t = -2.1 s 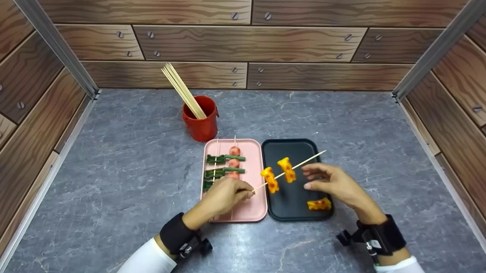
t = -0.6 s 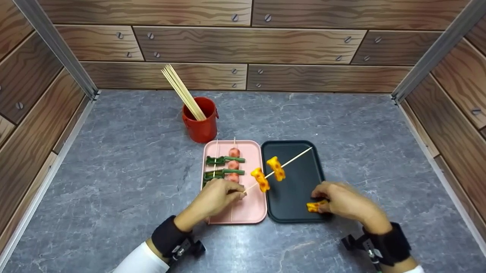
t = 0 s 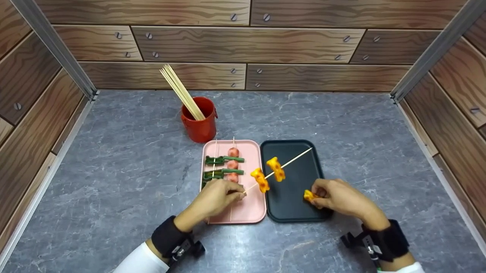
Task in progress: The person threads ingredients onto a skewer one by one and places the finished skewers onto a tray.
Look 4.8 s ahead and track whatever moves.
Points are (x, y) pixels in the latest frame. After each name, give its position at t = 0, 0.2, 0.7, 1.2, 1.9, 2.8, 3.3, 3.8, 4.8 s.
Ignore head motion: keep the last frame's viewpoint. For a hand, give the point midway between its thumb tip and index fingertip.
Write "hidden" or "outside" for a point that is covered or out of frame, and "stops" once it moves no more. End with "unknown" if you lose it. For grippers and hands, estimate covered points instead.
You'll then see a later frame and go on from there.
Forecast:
bamboo skewer with yellow food pieces: (271, 174) (271, 174) (271, 175) (271, 176) (272, 177) (273, 180) (273, 182) (275, 185) (277, 186)
yellow grilled food piece: (311, 197) (310, 190) (311, 182) (313, 181) (314, 173) (327, 165) (327, 163) (325, 160) (321, 161)
right hand: (316, 201) (314, 194) (313, 185) (311, 183) (318, 171) (329, 161) (333, 164) (336, 160) (330, 159)

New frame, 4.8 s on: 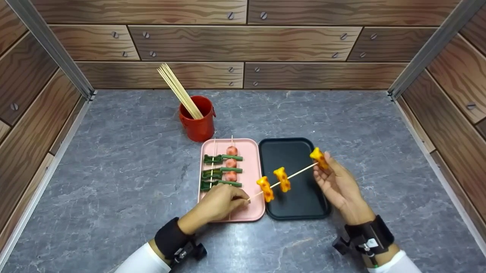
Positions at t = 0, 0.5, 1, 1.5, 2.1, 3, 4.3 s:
yellow grilled food piece: (319, 159) (317, 158) (313, 154) stops
right hand: (328, 157) (327, 157) (321, 157) (320, 159) (322, 157) (319, 161) (319, 163)

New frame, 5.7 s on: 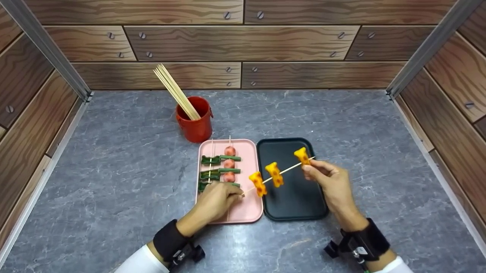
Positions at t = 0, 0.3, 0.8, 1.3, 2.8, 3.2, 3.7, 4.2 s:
bamboo skewer with yellow food pieces: (268, 179) (274, 180) (275, 179) (275, 178) (271, 180) (256, 172) (245, 175) (246, 177)
yellow grilled food piece: (303, 158) (283, 168) (285, 167) (285, 167) (279, 166) (260, 158) (246, 161) (246, 163)
left hand: (250, 198) (255, 199) (257, 198) (258, 200) (266, 208) (257, 202) (251, 202) (253, 202)
right hand: (307, 168) (292, 178) (296, 174) (297, 173) (290, 175) (298, 172) (304, 170) (310, 165)

